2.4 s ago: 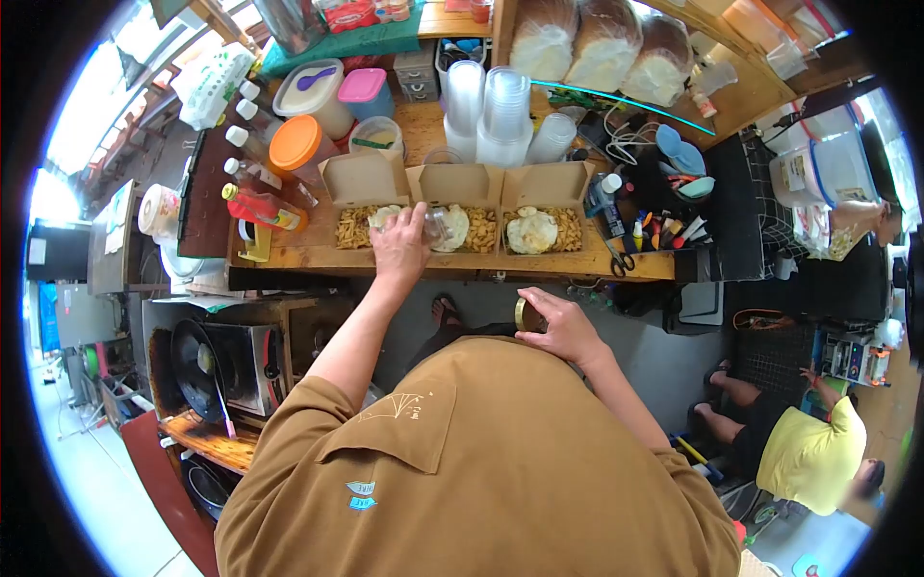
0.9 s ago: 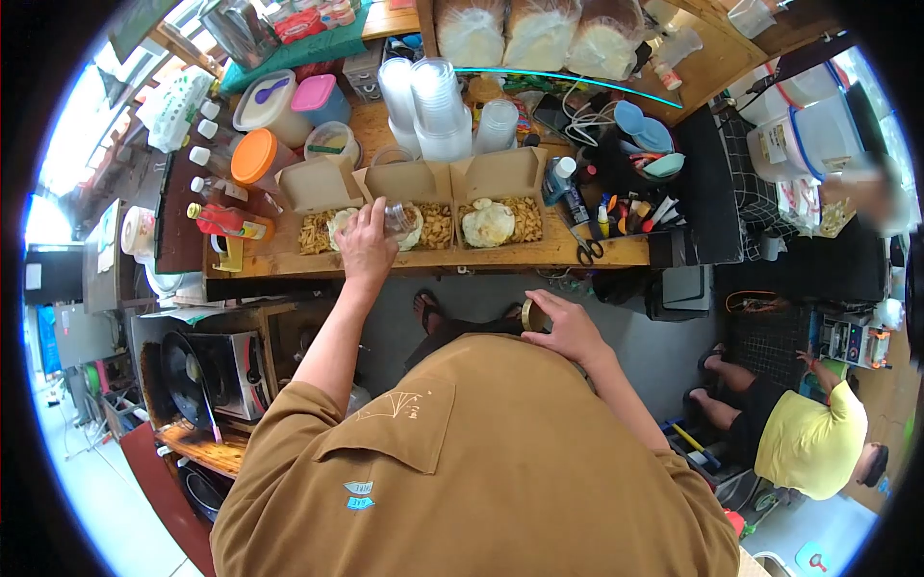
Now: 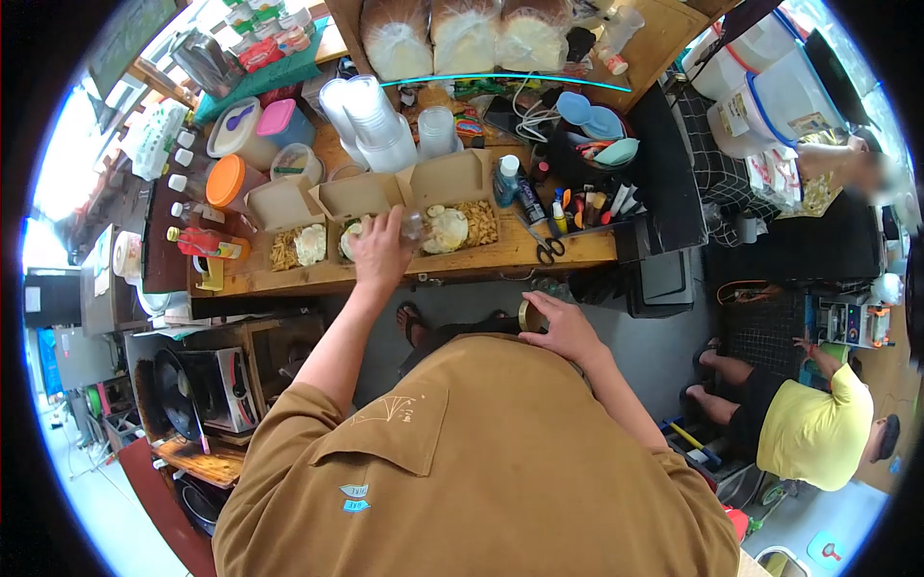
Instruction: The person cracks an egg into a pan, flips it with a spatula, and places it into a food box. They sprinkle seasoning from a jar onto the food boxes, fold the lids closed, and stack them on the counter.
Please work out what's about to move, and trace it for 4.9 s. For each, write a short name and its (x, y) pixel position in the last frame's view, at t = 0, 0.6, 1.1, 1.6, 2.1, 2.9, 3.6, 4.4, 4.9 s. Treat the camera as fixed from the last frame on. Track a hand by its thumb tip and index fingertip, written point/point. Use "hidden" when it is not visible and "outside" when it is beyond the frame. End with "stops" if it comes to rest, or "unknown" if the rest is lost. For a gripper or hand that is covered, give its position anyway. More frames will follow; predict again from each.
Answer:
clear seasoning jar: (410, 228) (443, 214) (386, 251) (323, 356) (229, 352) (224, 339) (190, 379) (560, 116) (605, 44)
gold jar lid: (524, 316) (556, 308) (503, 297) (315, 352) (210, 354) (208, 342) (170, 375) (582, 82) (615, 25)
left hand: (402, 246)/(399, 208) (434, 235)/(430, 195) (410, 261)/(364, 232) (342, 379)/(344, 326) (244, 369)/(246, 325) (239, 357)/(238, 319) (205, 395)/(231, 374) (536, 195)/(504, 117) (437, 316)/(428, 300)
right hand: (526, 337)/(528, 294) (551, 329)/(553, 286) (500, 320)/(497, 275) (354, 365)/(318, 338) (252, 361)/(225, 333) (240, 350)/(224, 316) (230, 376)/(205, 384) (536, 140)/(569, 115) (582, 63)/(624, 52)

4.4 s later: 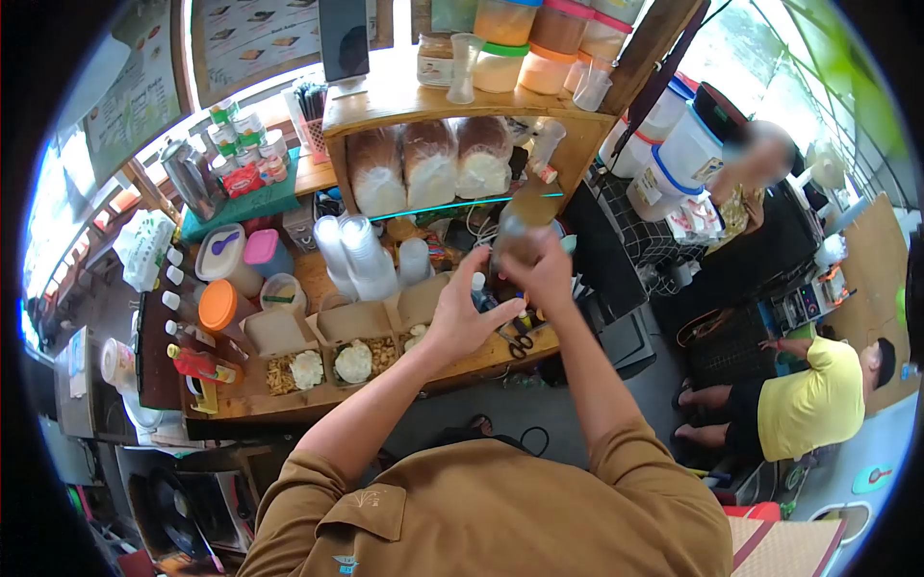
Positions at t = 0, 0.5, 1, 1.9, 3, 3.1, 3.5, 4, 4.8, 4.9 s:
clear seasoning jar: (520, 238) (538, 161) stops
gold jar lid: (533, 209) (544, 142) stops
brown cardboard food box: (292, 366) (292, 366) (292, 366) (292, 377) (278, 377) (277, 376) (282, 373) (279, 384) (294, 384) (293, 386)
left hand: (515, 302)/(482, 248) (443, 416)/(431, 405) (289, 366)/(279, 359) (237, 380)/(236, 376) (255, 422)/(247, 405) (249, 402)/(243, 395) (243, 365)/(244, 361) (242, 376)/(246, 373) (268, 345)/(262, 348) (270, 347)/(264, 349)
right hand: (504, 259)/(524, 235) (522, 182)/(552, 163) (540, 210)/(558, 196) (298, 400)/(306, 408) (302, 402)/(290, 390) (291, 385)/(282, 365) (298, 376)/(302, 358) (288, 383)/(288, 381) (288, 374)/(303, 376) (291, 370)/(299, 378)

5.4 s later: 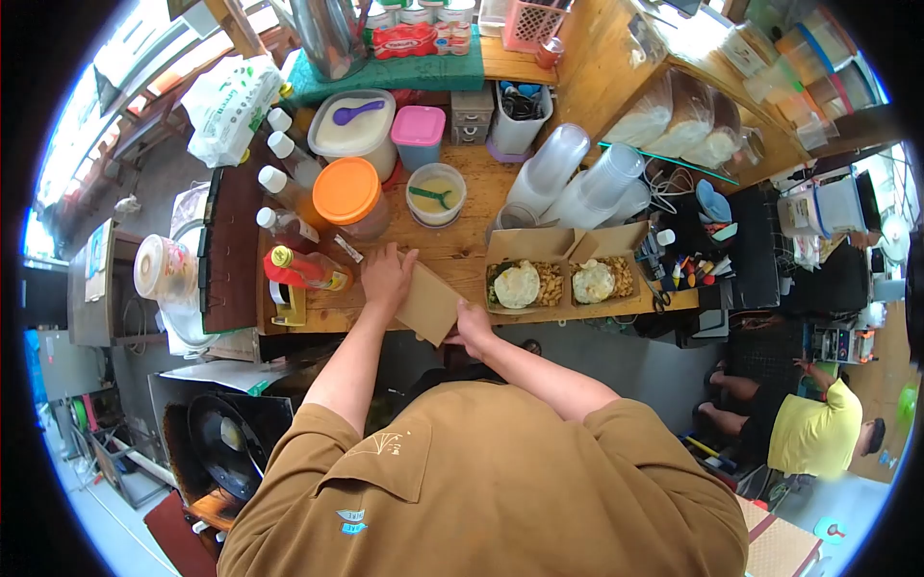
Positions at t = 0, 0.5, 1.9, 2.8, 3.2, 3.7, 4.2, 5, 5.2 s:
brown cardboard food box: (427, 301) (409, 287) stops
brown cardboard food box: (525, 278) (528, 282) (535, 273) (528, 289) (528, 299) (534, 301) (532, 299) (521, 287) (521, 290)
left hand: (415, 254)/(395, 247) (455, 321)/(453, 308) (506, 325)/(513, 300) (521, 298)/(532, 254) (527, 330)/(504, 278) (550, 338)/(545, 335) (499, 327)/(500, 306) (503, 247)/(501, 255) (504, 248)/(501, 257)
right hand: (457, 297)/(446, 308) (497, 240)/(515, 259) (493, 299)/(506, 297) (532, 330)/(521, 332) (558, 326)/(549, 323) (574, 347)/(581, 307) (560, 339)/(571, 320) (553, 312)/(565, 306) (548, 318)/(561, 304)

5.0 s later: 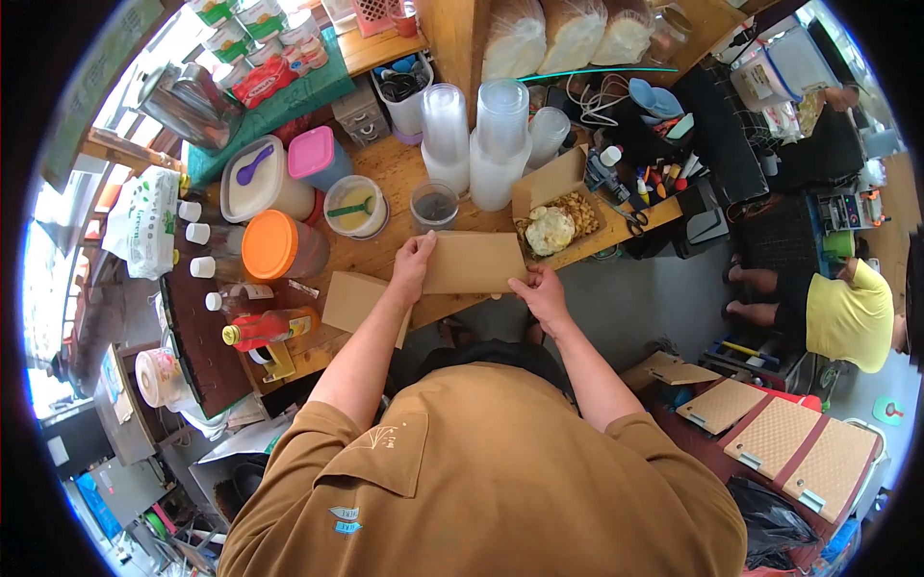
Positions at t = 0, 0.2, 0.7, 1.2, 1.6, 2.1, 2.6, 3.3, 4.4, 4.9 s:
brown cardboard food box: (474, 263) (475, 266) (480, 279) (483, 284) (479, 281) (462, 273) stops
brown cardboard food box: (557, 218) (557, 218) (557, 218) (557, 218) (557, 218) (565, 208) (562, 218) (567, 230) (589, 230) (586, 224)
left hand: (433, 234)/(438, 240) (437, 233)/(441, 242) (452, 243)/(441, 248) (451, 244)/(440, 243) (452, 254)/(434, 236) (482, 300)/(477, 274) (480, 311)/(478, 285) (491, 278)/(487, 256) (581, 272)/(578, 250) (575, 235)/(563, 223)
right hand: (512, 280)/(525, 266) (507, 288)/(520, 266) (508, 266)/(504, 259) (513, 259)/(503, 266) (515, 269)/(522, 285) (534, 207)/(552, 202) (514, 203)/(531, 205) (576, 283)/(581, 274) (639, 275)/(636, 261) (638, 252)/(633, 234)

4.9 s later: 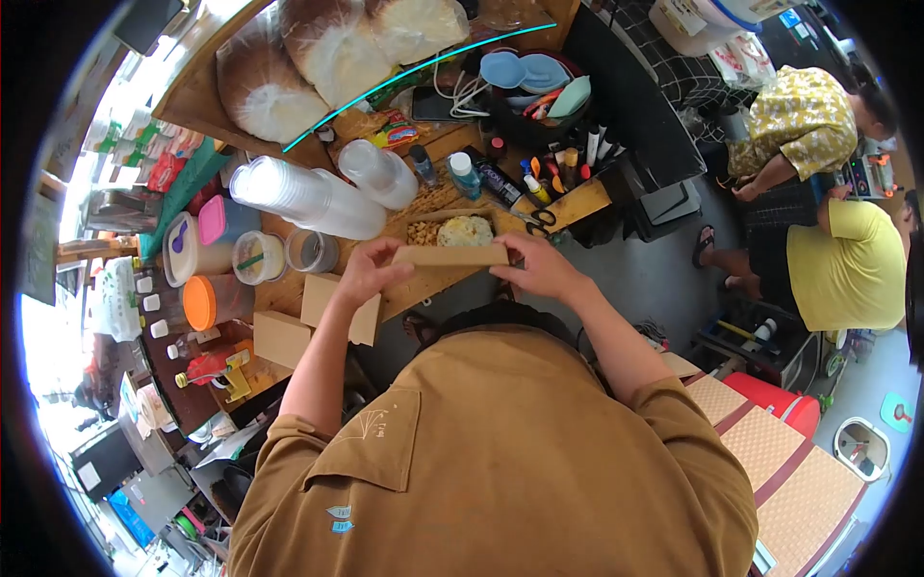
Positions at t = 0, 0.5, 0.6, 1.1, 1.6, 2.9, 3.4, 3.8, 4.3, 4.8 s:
metal spoon: hidden hidden hidden hidden hidden hidden (210, 320) (436, 269) (450, 221) (479, 229)
left hand: (413, 271)/(409, 255) (414, 241)/(408, 231) (413, 250)/(406, 237) (304, 261)/(307, 251) (215, 180)/(216, 162) (171, 169)/(169, 170) (169, 335)/(164, 336) (432, 291)/(434, 290) (436, 221)/(432, 224) (469, 216)/(465, 218)
right hand: (497, 279)/(495, 255) (488, 250)/(499, 228) (492, 258)/(500, 236) (494, 283)/(483, 265) (488, 290)/(475, 253) (235, 197)/(232, 178) (252, 335)/(258, 313) (393, 308)/(380, 305) (532, 324)/(522, 312) (577, 303)/(589, 302)

